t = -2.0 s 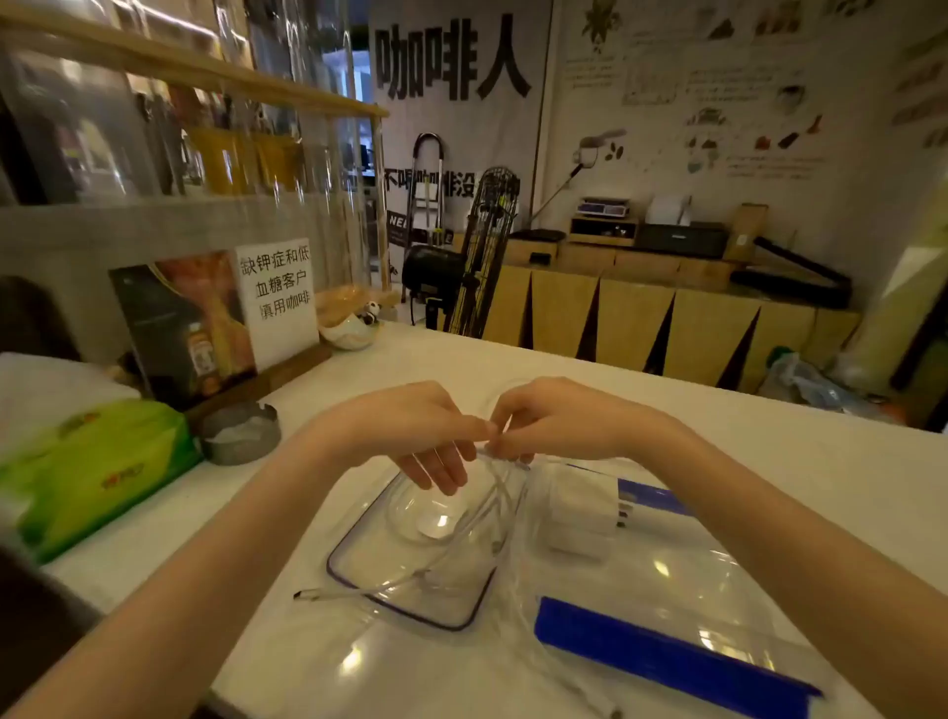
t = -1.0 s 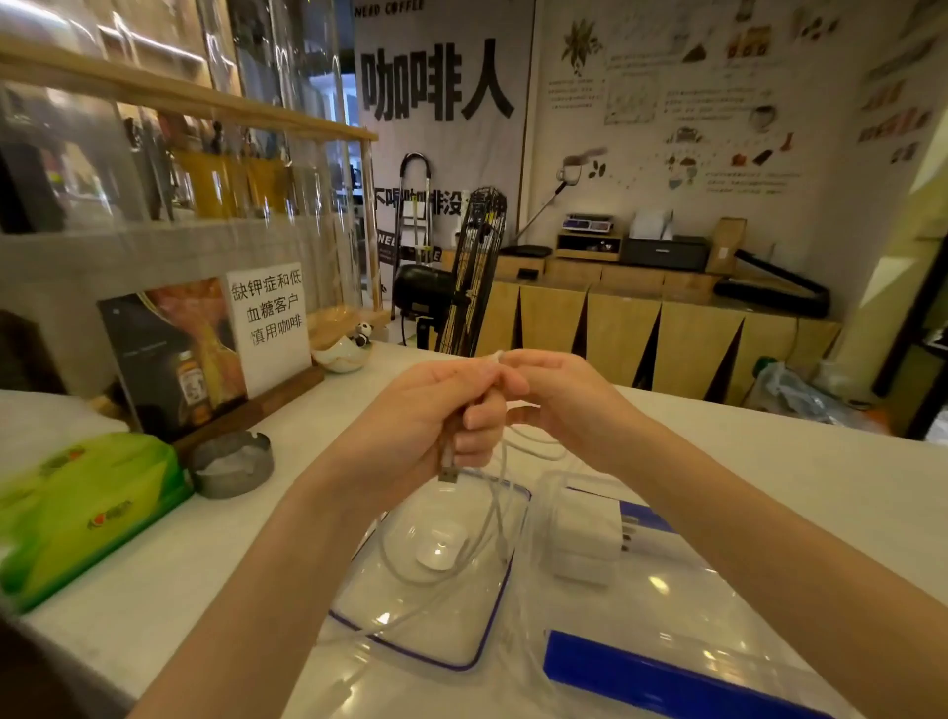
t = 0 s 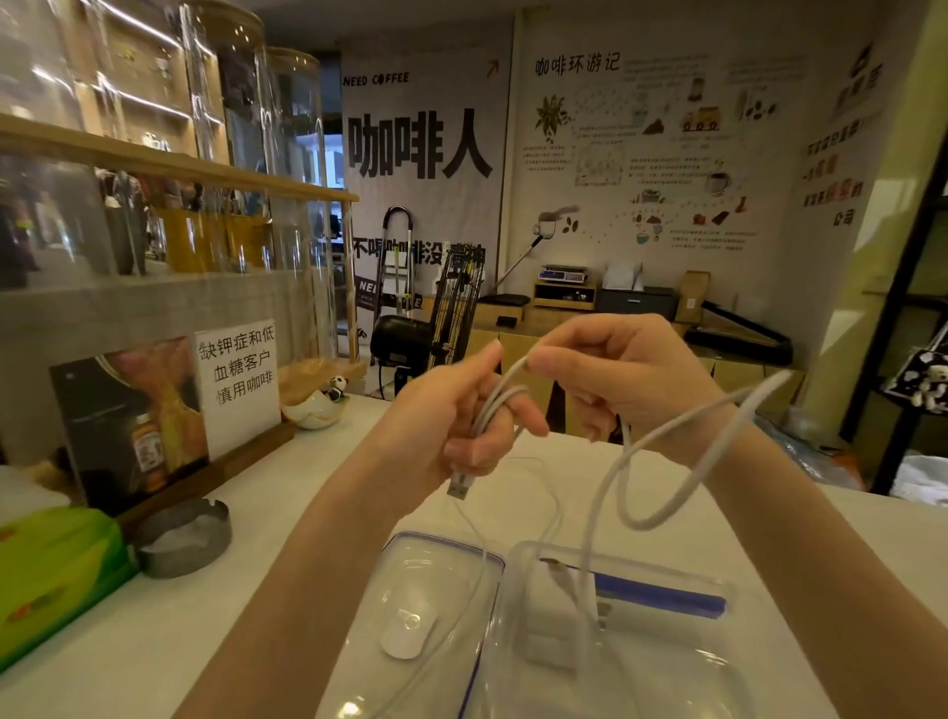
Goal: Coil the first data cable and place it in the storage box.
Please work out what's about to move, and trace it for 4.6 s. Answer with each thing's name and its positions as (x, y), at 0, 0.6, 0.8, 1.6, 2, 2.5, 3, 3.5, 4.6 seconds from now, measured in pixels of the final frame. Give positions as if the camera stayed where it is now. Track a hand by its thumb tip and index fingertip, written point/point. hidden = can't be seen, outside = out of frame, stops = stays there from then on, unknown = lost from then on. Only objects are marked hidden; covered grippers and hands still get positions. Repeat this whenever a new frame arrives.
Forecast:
white data cable: (570, 408) (532, 461) (565, 450) (523, 356) (475, 405) (507, 412) (520, 391) (499, 396) (524, 385)
left hand: (508, 352)/(542, 432) (477, 308)/(512, 310) (519, 337)/(544, 352) (487, 309)/(482, 352) (423, 287)/(471, 289) (517, 354)/(546, 375) (529, 357)/(550, 394) (468, 320)/(500, 317) (539, 331)/(546, 371)
right hand: (533, 359)/(521, 368) (464, 495)/(438, 477) (487, 451)/(477, 473) (592, 324)/(588, 316) (488, 445)/(484, 440) (503, 421)/(492, 429) (545, 345)/(529, 348) (512, 452)/(496, 441) (563, 348)/(530, 334)

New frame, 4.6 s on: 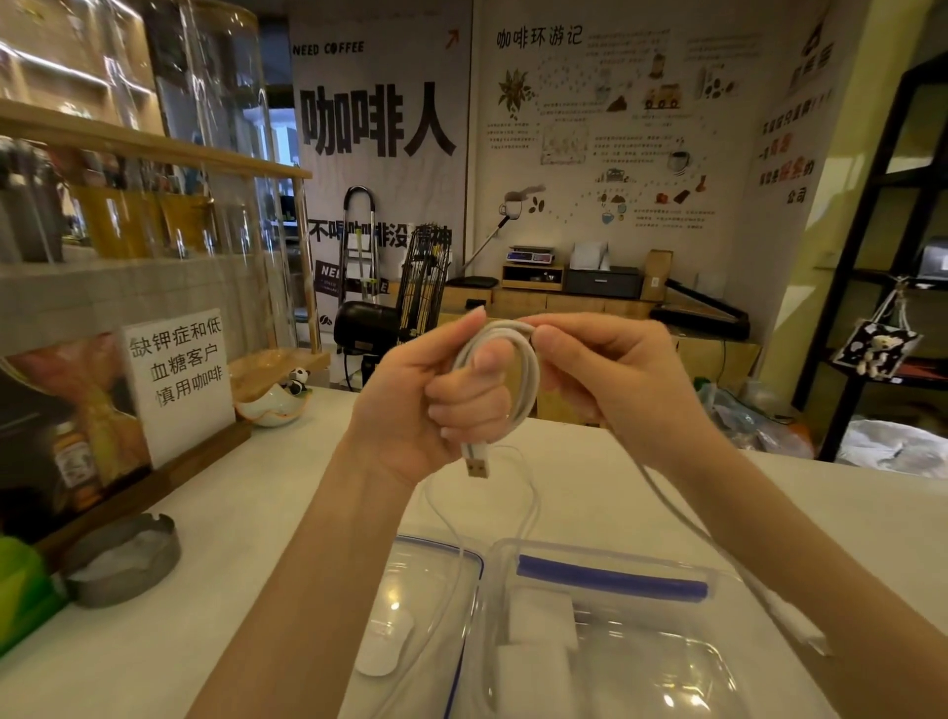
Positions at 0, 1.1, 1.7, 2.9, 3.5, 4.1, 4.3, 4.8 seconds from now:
white data cable: (498, 377) (561, 430) (613, 400) (616, 410) (633, 448) (610, 396) (621, 397) (600, 380)
left hand: (513, 316)/(522, 362) (566, 346)/(571, 454) (635, 399)/(616, 400) (609, 374)/(630, 436) (620, 423)/(614, 473) (599, 375)/(600, 429) (609, 376)/(604, 427) (570, 343)/(572, 398)
right hand: (540, 334)/(503, 319) (585, 395)/(567, 359) (636, 357)/(614, 400) (636, 377)/(614, 407) (638, 397)/(610, 402) (605, 375)/(640, 345) (614, 375)/(593, 359) (645, 362)/(633, 397)

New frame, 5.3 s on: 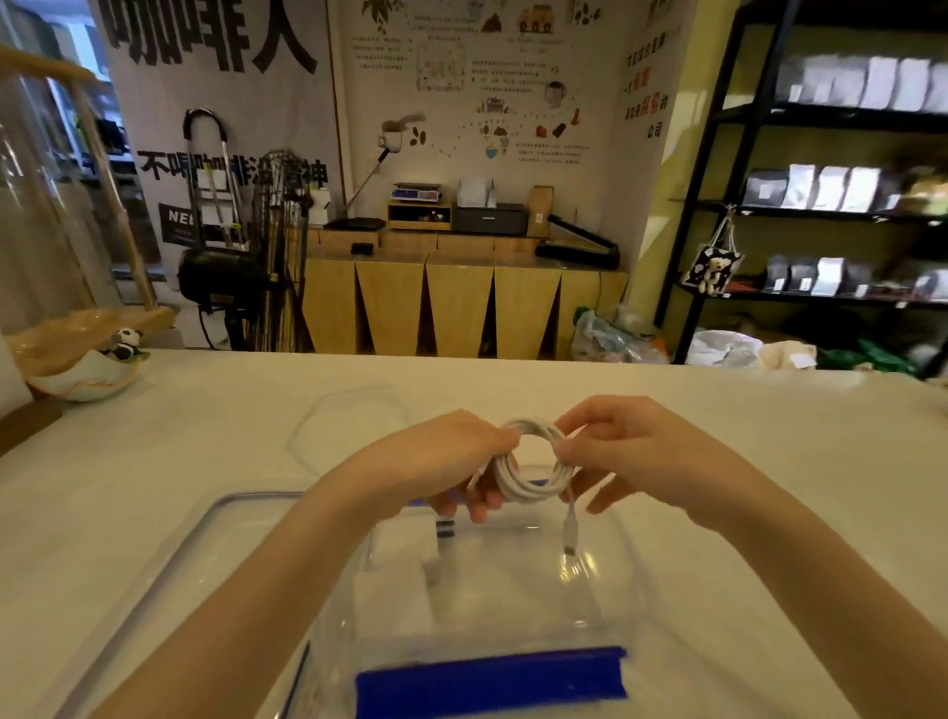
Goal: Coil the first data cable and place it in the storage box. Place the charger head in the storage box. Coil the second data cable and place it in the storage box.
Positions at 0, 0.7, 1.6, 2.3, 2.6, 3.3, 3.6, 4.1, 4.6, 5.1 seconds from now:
white data cable: (530, 461) (543, 542) hidden (526, 562) stops
white data cable: (348, 422) (348, 422) (348, 422) (348, 422) (348, 422) (348, 422) (285, 578) (275, 536) (245, 355) (85, 465)
white charger head: (393, 599) hidden (394, 588) (405, 539) (409, 536) (400, 548) stops
left hand: (522, 427)/(520, 479) (529, 528)/(508, 547) (404, 595)/(408, 550) (423, 566)/(421, 486) (419, 557)/(409, 503) (299, 495)/(314, 482) (280, 596)/(267, 571) (261, 542)/(276, 546) (223, 356)/(261, 405) (9, 165)/(114, 174)
right hand: (542, 446)/(539, 440) (565, 486)/(551, 467) (387, 609)/(390, 563) (410, 526)/(405, 506) (408, 527)/(409, 506) (306, 476)/(299, 478) (276, 546)/(256, 537) (276, 521)/(279, 520) (257, 280)/(237, 283) (91, 514)/(53, 545)

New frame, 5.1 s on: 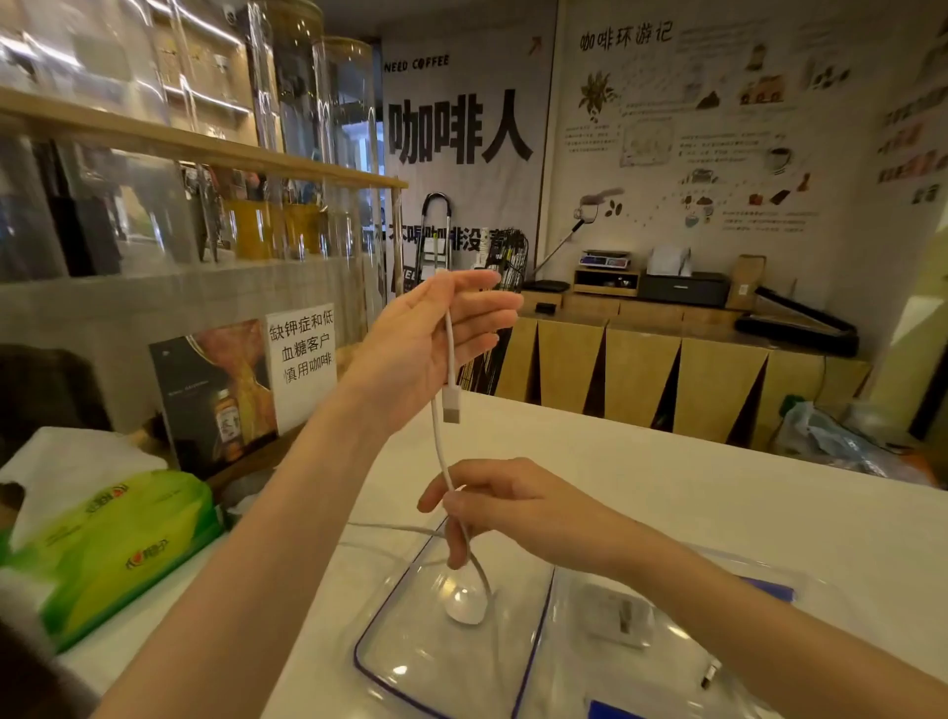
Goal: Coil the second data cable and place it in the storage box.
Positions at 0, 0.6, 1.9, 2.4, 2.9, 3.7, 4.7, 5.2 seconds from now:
white data cable: (444, 460) (523, 427) (629, 347) (572, 361) (575, 356) (527, 331) (531, 371) (504, 376)
left hand: (449, 270)/(503, 277) (506, 390)/(532, 450) (552, 331)/(574, 358) (522, 332)/(505, 374) (556, 352)/(523, 403) (436, 275)/(438, 285) (518, 296)/(541, 297) (475, 284)/(508, 283)
right hand: (439, 494)/(415, 508) (497, 399)/(485, 397) (570, 355)/(527, 409) (658, 334)/(611, 357) (632, 310)/(627, 311) (541, 441)/(536, 466) (509, 411)/(487, 405) (494, 458)/(483, 466)

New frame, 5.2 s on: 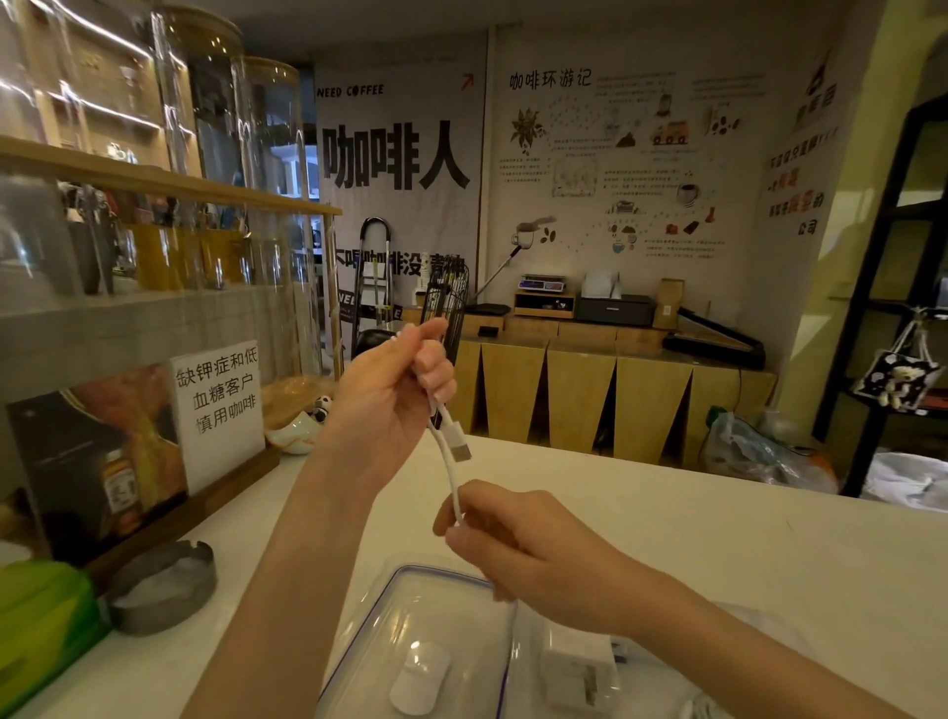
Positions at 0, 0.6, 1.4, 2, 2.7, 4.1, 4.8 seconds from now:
white data cable: (447, 437) (488, 454) (475, 445) (504, 481) (489, 424) (641, 439) (583, 441)
left hand: (413, 326)/(449, 326) (517, 390)/(509, 485) (442, 334)/(484, 345) (542, 428)/(539, 505) (452, 335)/(486, 344) (622, 419)/(632, 434) (565, 411)/(557, 445)
right hand: (440, 525)/(427, 535) (500, 424)/(493, 414) (472, 493)/(436, 496) (520, 458)/(525, 474) (486, 490)/(457, 513) (662, 369)/(642, 386) (613, 413)/(602, 410)

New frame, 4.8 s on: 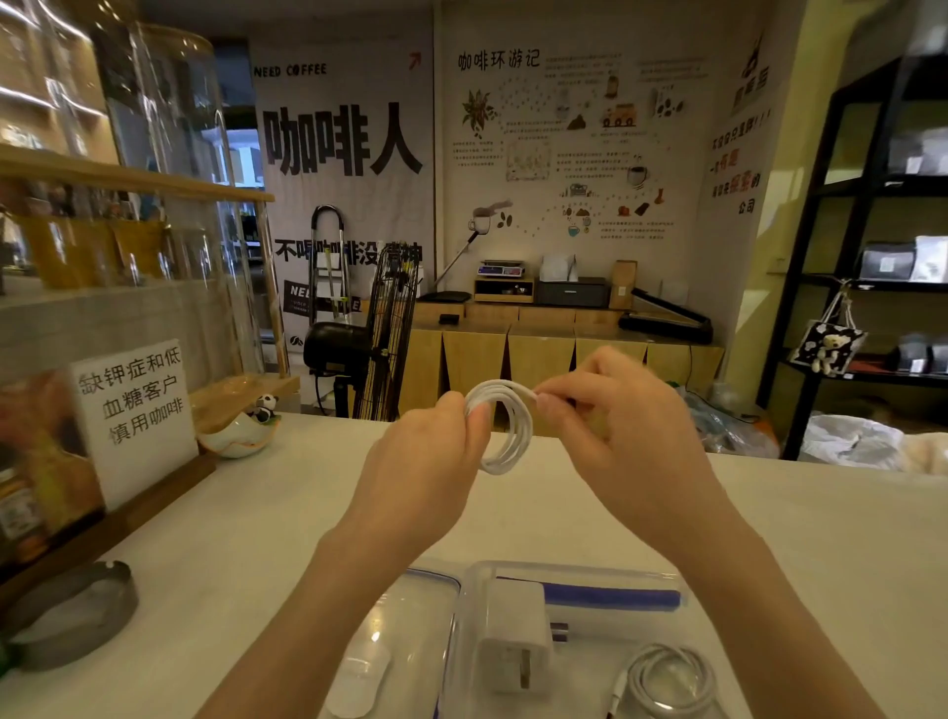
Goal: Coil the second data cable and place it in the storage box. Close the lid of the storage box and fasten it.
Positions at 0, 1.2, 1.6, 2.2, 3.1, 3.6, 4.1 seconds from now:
white data cable: (499, 426) (527, 420) (527, 459) (623, 678) outside outside outside
clear lid with blue seal: (382, 660) (382, 660) (382, 660) (382, 660) (382, 660) (382, 660) (353, 699)
left hand: (488, 395)/(482, 431) (502, 392)/(500, 445) (506, 414)/(491, 468) (619, 629)/(597, 670) (583, 688)/outside (413, 568)/(441, 557) (294, 659)/(285, 604)
right hand: (533, 395)/(525, 393) (528, 397)/(499, 385) (551, 407)/(529, 472) (632, 647)/(623, 674) (580, 685)/(583, 683) (441, 533)/(432, 534) (418, 555)/(421, 556)

